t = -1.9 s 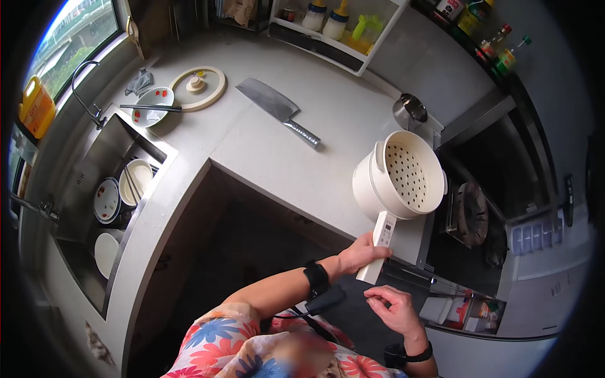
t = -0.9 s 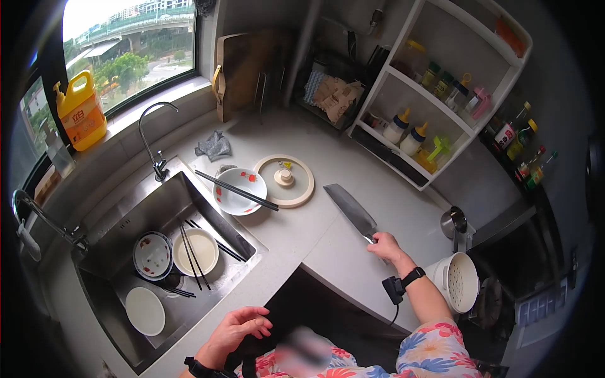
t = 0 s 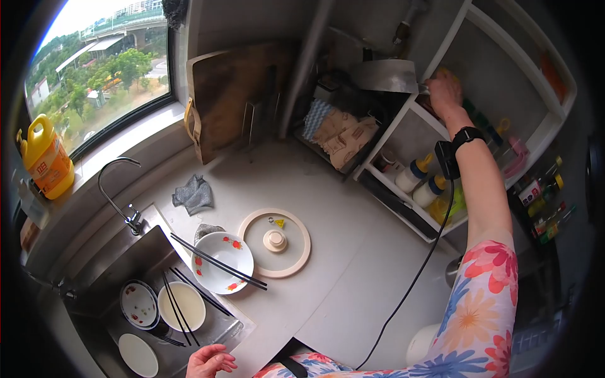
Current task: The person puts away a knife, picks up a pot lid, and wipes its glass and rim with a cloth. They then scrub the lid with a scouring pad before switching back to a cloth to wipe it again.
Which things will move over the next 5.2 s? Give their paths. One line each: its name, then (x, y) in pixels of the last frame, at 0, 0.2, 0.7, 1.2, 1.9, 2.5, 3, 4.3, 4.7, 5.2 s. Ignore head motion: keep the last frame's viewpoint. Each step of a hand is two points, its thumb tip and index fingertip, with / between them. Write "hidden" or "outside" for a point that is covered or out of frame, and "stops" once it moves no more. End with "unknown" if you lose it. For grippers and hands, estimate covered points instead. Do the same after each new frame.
steel cleaver: (395, 78) (392, 77) (364, 69) (366, 78) (366, 78) hidden hidden hidden hidden hidden
glass pot lid with cream rim: (274, 242) (274, 242) (274, 242) (273, 242) (304, 238) outside outside outside outside outside
left hand: (220, 354)/(222, 346) (219, 347)/(222, 340) (208, 351)/(211, 344) (205, 353)/(207, 345) (215, 367)/(218, 358) unknown
right hand: (434, 89)/(429, 85) (428, 77)/(421, 74) (379, 82)/(377, 81) (273, 242)/(268, 226) (306, 245)/(311, 232) outside outside outside outside outside

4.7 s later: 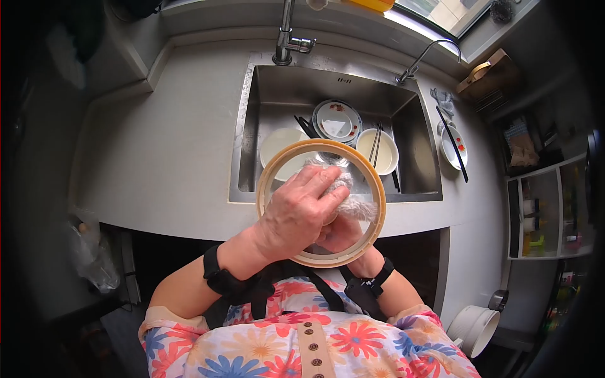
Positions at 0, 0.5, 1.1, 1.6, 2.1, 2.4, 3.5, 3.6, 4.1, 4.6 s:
glass pot lid with cream rim: (321, 203) (317, 204) (320, 194) (255, 202) (167, 239) (157, 233) (320, 161) (323, 160) (321, 162) (318, 164)
white dishcloth: (340, 189) (311, 188) (232, 198) (196, 200) (196, 200) (227, 157) (334, 140) (323, 142) (326, 142) (333, 142)
left hand: (328, 206)/(344, 190) (297, 195)/(314, 181) (212, 206)/(221, 191) (192, 227)/(222, 199) (152, 272)/(153, 240) (152, 270)/(147, 234) (302, 200)/(310, 157) (302, 198)/(312, 156) unknown
right hand: (333, 189)/(313, 187) (326, 188)/(307, 197) (329, 177)/(317, 192) (260, 182)/(252, 206) (202, 207)/(188, 186) (222, 162)/(223, 153) (333, 154)/(340, 143) (323, 161)/(330, 148) (327, 146)/(332, 138) (329, 145)/(338, 135)

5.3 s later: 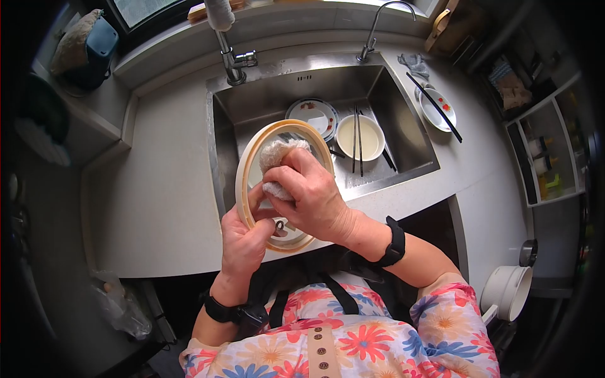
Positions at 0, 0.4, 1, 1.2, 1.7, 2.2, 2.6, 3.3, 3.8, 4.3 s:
glass pot lid with cream rim: (285, 185) (273, 192) (296, 193) (294, 186) (287, 174) (254, 173) (265, 173) (264, 172) (252, 173) (289, 193)
white dishcloth: (280, 163) (367, 141) (334, 174) (334, 173) (323, 179) (298, 182) (299, 130) (304, 131) (308, 149) (241, 171)
left hand: (270, 221)/(274, 178) (250, 232)/(250, 188) (258, 214)/(255, 173) (280, 231)/(235, 170) (278, 222)/(288, 185) (240, 219)/(229, 169) (247, 222)/(237, 167) (248, 217)/(237, 165) (234, 218)/(221, 170) (270, 226)/(261, 185)
right hand: (271, 193)/(270, 178) (378, 124)/(372, 118) (364, 166)/(329, 156) (357, 154)/(329, 148) (331, 149)/(317, 141) (298, 199)/(297, 191) (296, 151)/(298, 141) (302, 150)/(303, 142) (302, 177)/(303, 154) (255, 202)/(243, 182)

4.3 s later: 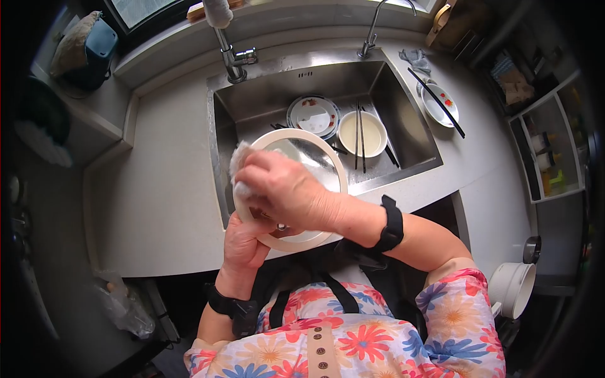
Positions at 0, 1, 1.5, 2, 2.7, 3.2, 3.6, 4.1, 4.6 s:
glass pot lid with cream rim: (291, 190) (283, 172) (313, 150) (324, 159) (333, 134) (334, 126) (310, 132) (287, 128) (293, 130)
white dishcloth: (242, 168) (428, 151) (461, 158) stops
gray mesh scouring cloth: (416, 61) (416, 61) (416, 61) (416, 61) (423, 57) (373, 119) (345, 122) (319, 113) (318, 111)
left hand: (272, 223)/(263, 182) (264, 214)/(257, 164) (307, 197)/(287, 150) (324, 208)/(290, 160) (330, 183)/(300, 136) (319, 170)/(299, 126) (287, 154)/(248, 142) (279, 151)/(271, 133) (293, 163)/(279, 131)
right hand: (256, 199)/(244, 179) (437, 151)/(429, 141) (468, 123)/(462, 119) (433, 66)/(423, 57) (437, 49)/(437, 49) (384, 97)/(375, 107) (347, 102)/(340, 109) (332, 87)/(317, 95) (308, 141)/(299, 113)

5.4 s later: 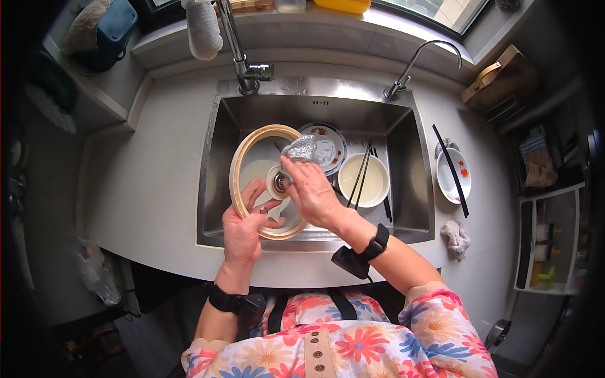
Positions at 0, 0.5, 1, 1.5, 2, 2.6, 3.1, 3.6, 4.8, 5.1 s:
glass pot lid with cream rim: (274, 181) (263, 177) (261, 171) (266, 179) (286, 191) (281, 185) (282, 186) (289, 188) stops
gray mesh scouring cloth: (301, 151) (303, 170) (306, 183) (304, 170) (307, 150) (302, 161) (298, 160) (309, 161) (309, 166) (307, 168)
left hand: (266, 217)/(261, 178) (257, 213)/(249, 175) (248, 209)/(243, 172) (252, 215)/(249, 177) (271, 225)/(270, 186) (271, 218)/(267, 181) (271, 222)/(269, 183) (279, 225)/(277, 184) (276, 226)/(276, 185) (274, 220)/(272, 182)
right hand: (285, 186)/(285, 158) (296, 199)/(291, 173) (306, 220)/(291, 196) (302, 214)/(288, 186) (283, 187)/(274, 156) (293, 196)/(283, 170) (297, 192)/(285, 170) (304, 163)/(303, 158) (306, 170)/(306, 165) (305, 171)/(306, 165)

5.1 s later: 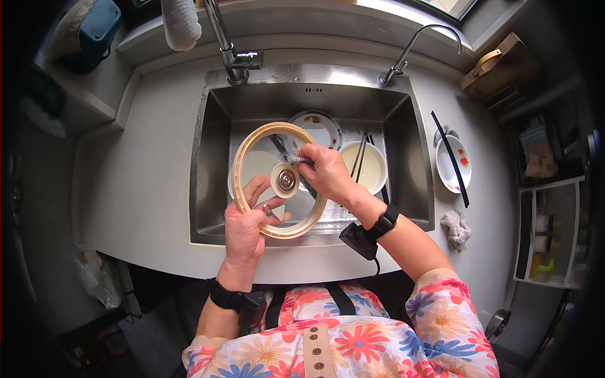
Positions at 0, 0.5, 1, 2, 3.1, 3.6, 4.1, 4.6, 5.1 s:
glass pot lid with cream rim: (281, 180) (294, 185) (294, 187) (267, 177) (168, 208) (230, 194) (320, 195) (348, 190) (370, 199)
gray mesh scouring cloth: (301, 159) (300, 143) (310, 168) (387, 129) (426, 94) stops
beige printed cloth: (540, 161) (540, 161) (540, 161) (540, 161) (540, 161) (540, 161) (540, 161) (563, 165) (390, 183)
left hand: (266, 217)/(264, 176) (275, 222)/(276, 181) (278, 223)/(280, 183) (258, 217)/(252, 176) (149, 247)/(146, 206) (198, 233)/(201, 188) (299, 242)/(289, 192) (326, 234)/(316, 181) (339, 231)/(354, 189)
right hand: (298, 163)/(299, 156) (302, 147)/(305, 141) (266, 164)/(264, 157) (421, 104)/(419, 106) (301, 173)/(298, 146) (489, 213)/(486, 207) (542, 176)/(541, 178) (572, 174)/(571, 172) (399, 202)/(407, 199)

